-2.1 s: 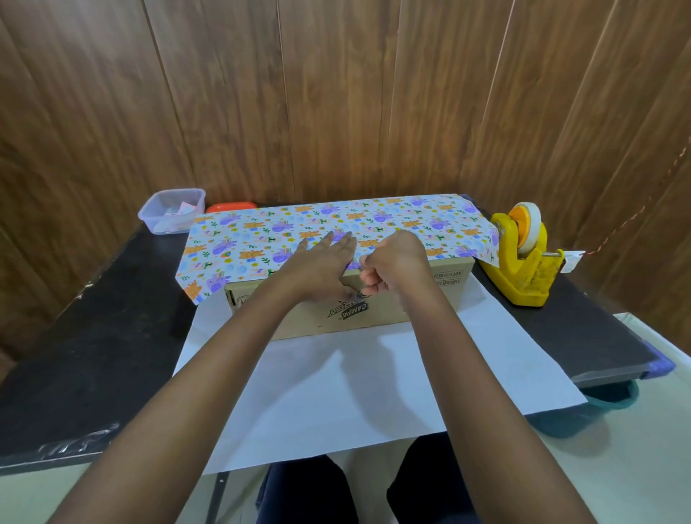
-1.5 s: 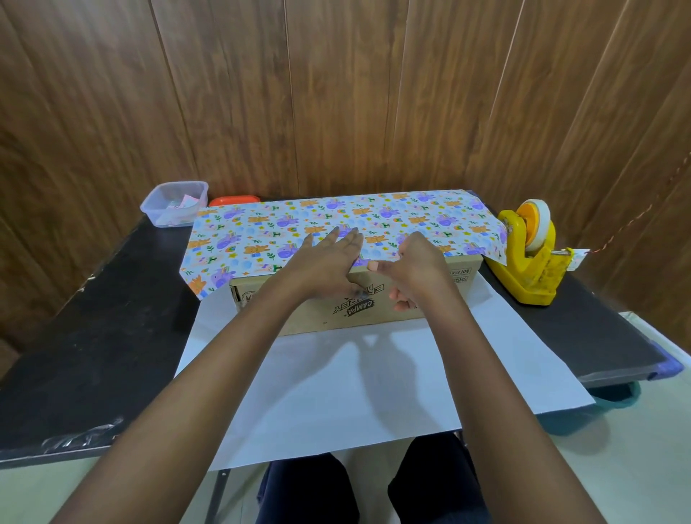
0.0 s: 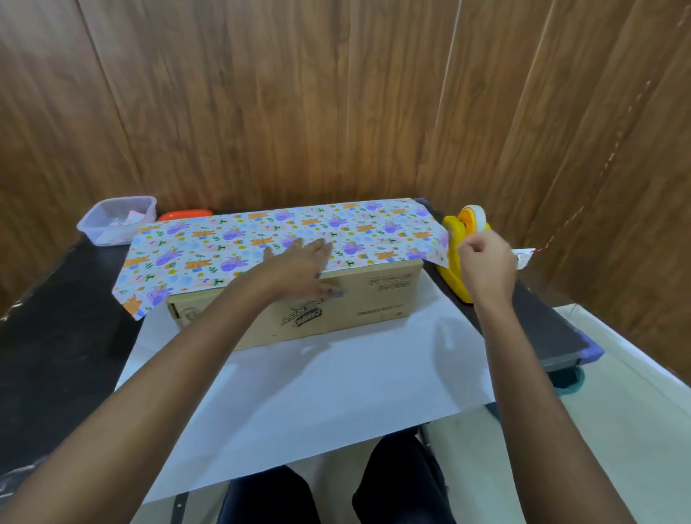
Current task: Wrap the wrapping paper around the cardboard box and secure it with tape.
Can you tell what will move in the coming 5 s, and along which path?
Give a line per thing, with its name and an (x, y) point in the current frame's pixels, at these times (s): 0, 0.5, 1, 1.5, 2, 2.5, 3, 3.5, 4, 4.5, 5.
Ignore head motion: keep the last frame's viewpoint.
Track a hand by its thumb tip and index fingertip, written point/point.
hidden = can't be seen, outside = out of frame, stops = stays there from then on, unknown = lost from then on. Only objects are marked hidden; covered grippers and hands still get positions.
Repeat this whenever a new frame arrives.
piece of clear tape: hidden hidden (490, 254) (491, 256) (487, 256) (406, 248) (389, 261) (383, 260) hidden hidden hidden
left hand: (343, 291)/(332, 238) (338, 293)/(330, 240) (338, 292)/(331, 240) (340, 291)/(331, 238) (337, 292)/(329, 240) (362, 284)/(372, 247) stops
right hand: (470, 242)/(462, 244) (483, 247)/(492, 251) (489, 261)/(485, 263) (492, 255)/(488, 260) (485, 258)/(483, 260) (403, 252)/(400, 249) (385, 257)/(399, 261) (375, 251)/(403, 244) (492, 230)/(509, 239) (492, 248)/(493, 254) (489, 259)/(484, 266)

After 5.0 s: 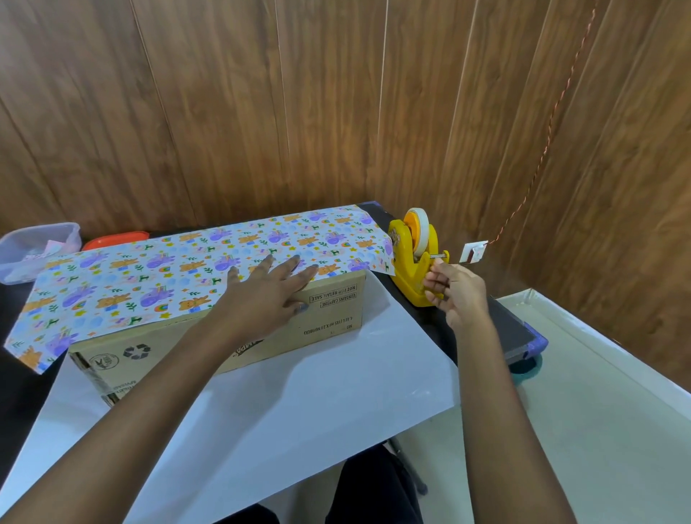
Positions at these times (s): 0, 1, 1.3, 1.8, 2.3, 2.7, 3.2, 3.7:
brown cardboard box: (225, 322) (224, 322) (229, 324) (240, 320) stops
piece of clear tape: (437, 258) (408, 263) (315, 275) (178, 304) (148, 321) (150, 319) (165, 325) (156, 331)
left hand: (305, 300)/(315, 258) (303, 301)/(311, 257) (211, 327)/(208, 271) (117, 360)/(128, 321) (117, 363)/(127, 328) (121, 356)/(129, 317) (121, 350)/(127, 310) (124, 348)/(130, 313)
right hand: (436, 261)/(431, 269) (405, 259)/(403, 265) (315, 278)/(317, 283) (169, 318)/(167, 305) (153, 318)/(159, 327) (152, 311)/(176, 319) (164, 335)/(191, 295) (148, 328)/(180, 297)

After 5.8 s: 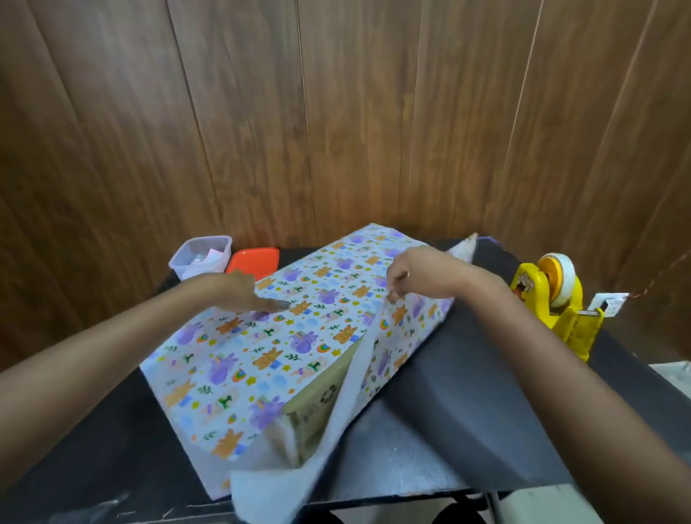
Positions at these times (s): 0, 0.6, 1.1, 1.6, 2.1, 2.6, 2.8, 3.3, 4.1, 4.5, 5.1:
brown cardboard box: (313, 362) (350, 363) (387, 348) (313, 330) (340, 308) (340, 308) (323, 312) (309, 342) (341, 339) stops
bunny-patterned wrapping paper: (297, 330) (340, 340) (393, 326) (318, 308) (358, 313) (338, 313) (328, 314) (314, 330) (314, 330) (299, 338) (345, 316)
left hand: (279, 306)/(248, 308) (302, 317)/(275, 341) (399, 345)/(326, 338) (383, 349)/(353, 353) (314, 247)/(320, 210) (298, 233)/(298, 232) (284, 237)/(286, 244) (234, 261)/(229, 254) (196, 259)/(209, 253) (188, 267)/(197, 252) (268, 257)/(274, 249)
right hand: (390, 296)/(389, 299) (413, 270)/(409, 294) (415, 277)/(416, 277) (346, 247)/(335, 257) (415, 244)/(417, 240) (359, 224)/(364, 219) (315, 265)/(335, 262) (317, 264)/(328, 246) (384, 245)/(374, 230) (368, 251)/(369, 245) (409, 235)/(406, 238)

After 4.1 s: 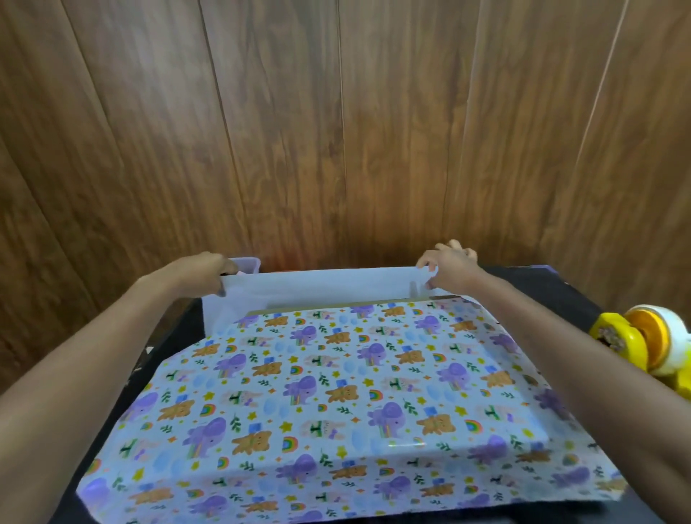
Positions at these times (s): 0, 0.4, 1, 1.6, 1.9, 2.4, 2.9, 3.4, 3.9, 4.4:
brown cardboard box: (351, 405) (351, 405) (351, 405) (351, 405) (351, 405) (351, 405) (351, 405) (381, 428) (380, 448) (378, 423)
bunny-patterned wrapping paper: (345, 378) (328, 385) (382, 366) (374, 366) (374, 367) (374, 369) (379, 368) (379, 378) (376, 382) (375, 366)
left hand: (220, 292)/(234, 284) (211, 301)/(221, 282) (296, 294)/(303, 285) (251, 329)/(260, 307) (276, 303)/(280, 294) (336, 304)/(334, 303) (335, 318)/(332, 318) (342, 322)/(334, 328) (359, 313)/(345, 308) (371, 323)/(353, 294)
right hand: (428, 280)/(415, 262) (409, 286)/(409, 279) (460, 273)/(455, 276) (474, 280)/(464, 279) (475, 286)/(461, 281) (478, 288)/(463, 284) (493, 301)/(477, 297) (439, 356)/(440, 366) (364, 472)/(368, 384) (380, 411)/(373, 358)

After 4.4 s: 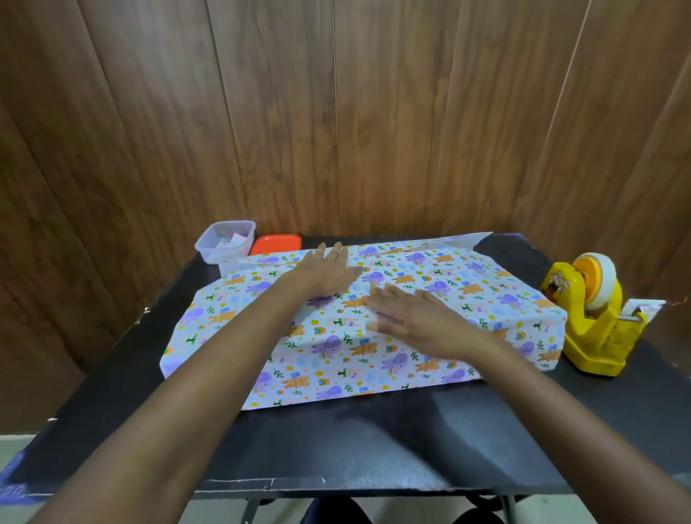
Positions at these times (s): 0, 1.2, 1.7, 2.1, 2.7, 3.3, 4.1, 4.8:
bunny-patterned wrapping paper: (362, 300) (367, 299) (367, 299) (353, 301) (346, 300) (342, 300) (351, 300) (357, 301)
piece of clear tape: hidden hidden hidden hidden (631, 298) (628, 324) (476, 263) (362, 255)
left hand: (359, 268)/(344, 247) (378, 268)/(361, 249) (380, 269)/(362, 249) (380, 268)/(362, 248) (378, 269)/(361, 248) (377, 269)/(360, 248) (371, 274)/(351, 249) (359, 268)/(351, 255)
right hand: (364, 320)/(360, 289) (406, 258)/(408, 248) (406, 260)/(403, 249) (619, 273)/(607, 271) (627, 296)/(631, 301) (627, 323)/(622, 334) (480, 265)/(476, 271) (370, 252)/(364, 260)

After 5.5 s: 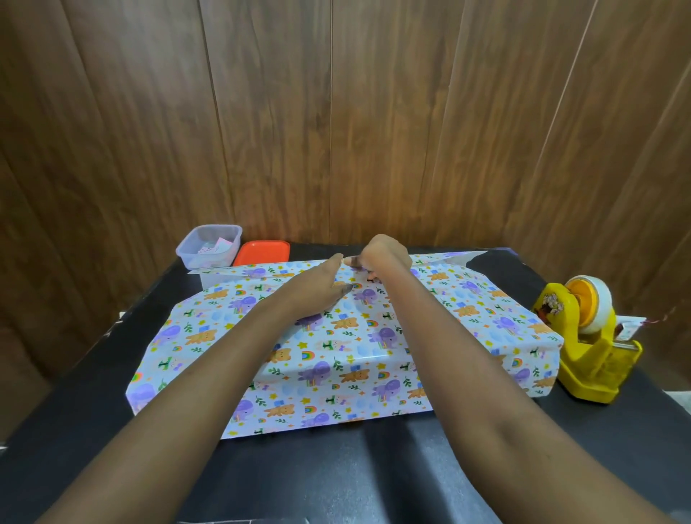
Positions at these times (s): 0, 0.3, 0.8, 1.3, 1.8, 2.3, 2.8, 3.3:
bunny-patterned wrapping paper: (348, 316) (346, 316) (336, 313) stops
piece of clear tape: hidden hidden hidden (627, 331) (624, 352) (623, 358) (475, 274) (417, 262)
left hand: (351, 283)/(341, 253) (381, 281)/(364, 256) (384, 275)/(368, 258) (379, 278)/(370, 259) (383, 276)/(369, 255) (380, 278)/(366, 263) (412, 276)/(414, 255) (421, 275)/(422, 254)
right hand: (349, 262)/(365, 268) (445, 244)/(444, 268) (611, 334)/(624, 346) (623, 326)/(630, 333) (622, 351)/(624, 362) (620, 355)/(620, 361) (475, 272)/(479, 279) (425, 264)/(423, 268)

